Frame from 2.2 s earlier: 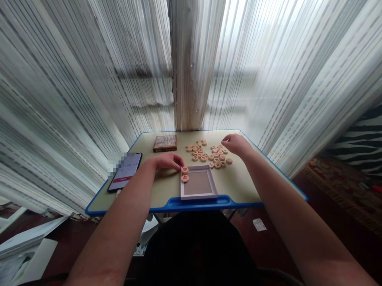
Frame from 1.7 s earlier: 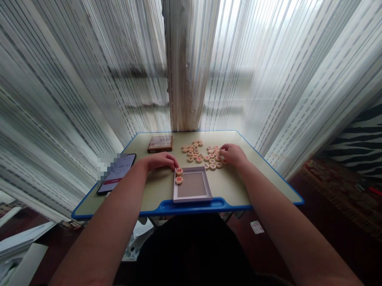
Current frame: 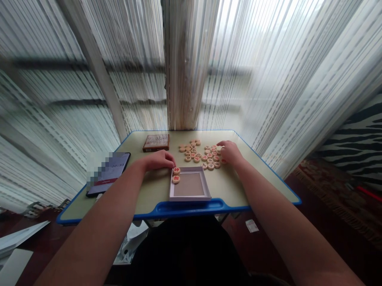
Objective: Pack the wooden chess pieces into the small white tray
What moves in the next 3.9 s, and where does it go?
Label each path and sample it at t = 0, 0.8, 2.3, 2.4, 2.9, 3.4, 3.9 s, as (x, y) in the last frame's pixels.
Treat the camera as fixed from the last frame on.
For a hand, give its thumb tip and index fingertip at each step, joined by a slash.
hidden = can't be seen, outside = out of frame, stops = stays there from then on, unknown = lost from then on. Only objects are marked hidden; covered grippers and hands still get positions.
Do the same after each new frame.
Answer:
round wooden chess piece with red character: hidden hidden (212, 154) (212, 153) (214, 143) (203, 154) (176, 176)
right hand: (224, 149)/(217, 145) (216, 148)/(212, 149) (211, 154)/(210, 152) (212, 153)/(211, 149) (211, 142)/(214, 139) (200, 155)/(201, 152) (178, 181)/(176, 181)

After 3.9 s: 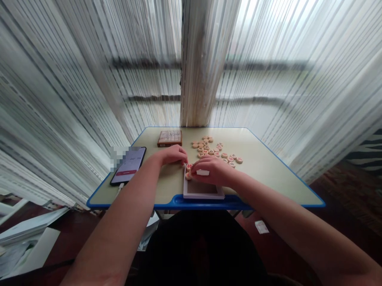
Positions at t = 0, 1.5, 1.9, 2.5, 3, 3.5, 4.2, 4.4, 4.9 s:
left hand: (186, 160)/(188, 164) (187, 159)/(188, 164) (187, 159)/(188, 163) (190, 152)/(192, 154) (191, 149)/(195, 144) (190, 148)/(194, 148) (191, 149)/(195, 149) (191, 149)/(196, 147) (187, 149)/(196, 149)
right hand: (194, 176)/(191, 176) (192, 176)/(189, 176) (208, 154)/(209, 158) (216, 146)/(210, 146) (213, 143)/(207, 143) (211, 146)/(208, 146) (218, 151)/(215, 150) (216, 151)/(214, 149) (218, 150)/(212, 154)

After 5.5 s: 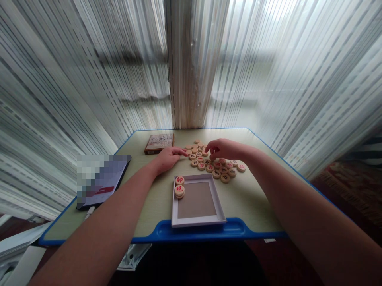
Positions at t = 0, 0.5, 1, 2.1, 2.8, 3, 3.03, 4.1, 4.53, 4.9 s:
small white square tray: (196, 200) (196, 200) (196, 200) (196, 200) (200, 194) (201, 192) (201, 192) (196, 184) stops
round wooden chess piece with red character: (201, 165) (201, 165) (201, 165) (201, 165) (200, 170) (199, 171) (199, 171) (197, 176) (197, 180) (193, 184)
left hand: (180, 158)/(188, 156) (179, 157)/(188, 156) (179, 157)/(188, 156) (171, 167)/(172, 167) (173, 175)/(172, 179) (173, 175)/(171, 179) (173, 175)/(171, 178) (174, 167)/(172, 170) stops
right hand: (213, 157)/(205, 153) (216, 151)/(211, 147) (212, 154)/(211, 157) (204, 165)/(200, 159) (199, 177)/(200, 175) (197, 171)/(199, 169) (197, 170)/(199, 169) (200, 181)/(193, 176) (203, 182)/(196, 174) (198, 186)/(192, 179)

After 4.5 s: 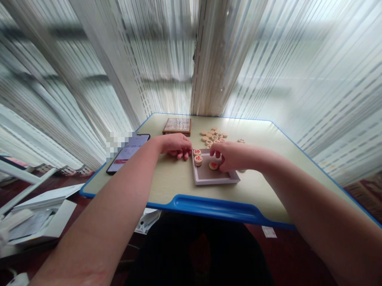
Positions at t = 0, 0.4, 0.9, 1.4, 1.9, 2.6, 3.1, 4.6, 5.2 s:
round wooden chess piece with red character: (214, 166) (209, 169) (202, 169) (202, 169) (202, 169) (199, 169) (199, 168) (200, 172) (200, 172)
left hand: (192, 151)/(189, 153) (192, 151)/(190, 154) (193, 151)/(189, 154) (193, 152)/(190, 154) (192, 152)/(190, 154) (193, 152)/(190, 155) (192, 152)/(190, 154) (192, 151)/(190, 153) (198, 148)/(197, 149)
right hand: (220, 168)/(212, 160) (214, 171)/(208, 164) (210, 167)/(205, 162) (204, 163)/(206, 162) (208, 170)/(211, 169) (204, 172)/(209, 171) (199, 173)/(210, 175) (203, 149)/(215, 158) (251, 135)/(247, 137)

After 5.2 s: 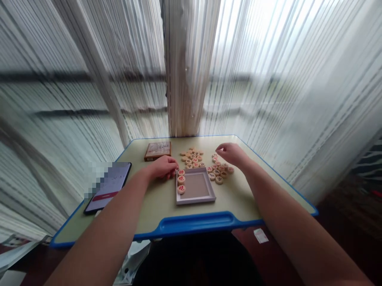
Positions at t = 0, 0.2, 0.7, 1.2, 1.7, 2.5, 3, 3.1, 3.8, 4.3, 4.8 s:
round wooden chess piece with red character: hidden hidden (213, 163) (190, 175) (183, 189) stops
right hand: (220, 150)/(217, 152) (218, 160)/(216, 160) (211, 165)/(211, 163) (191, 179)/(188, 176) (185, 192)/(182, 194) (185, 190)/(182, 192) (186, 182)/(184, 183) (186, 181)/(184, 183) (217, 151)/(211, 150) (220, 167)/(219, 167) (219, 167)/(221, 166)

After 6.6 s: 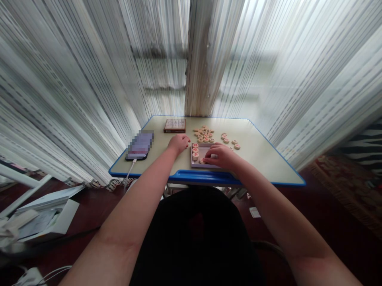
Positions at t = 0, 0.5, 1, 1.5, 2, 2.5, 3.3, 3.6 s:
right hand: (203, 159)/(205, 160) (203, 160)/(204, 161) (200, 161)/(203, 162) (199, 162)/(201, 162) (202, 153)/(207, 156) (217, 152)/(213, 151) (233, 134)/(227, 133) (231, 136)/(229, 137)

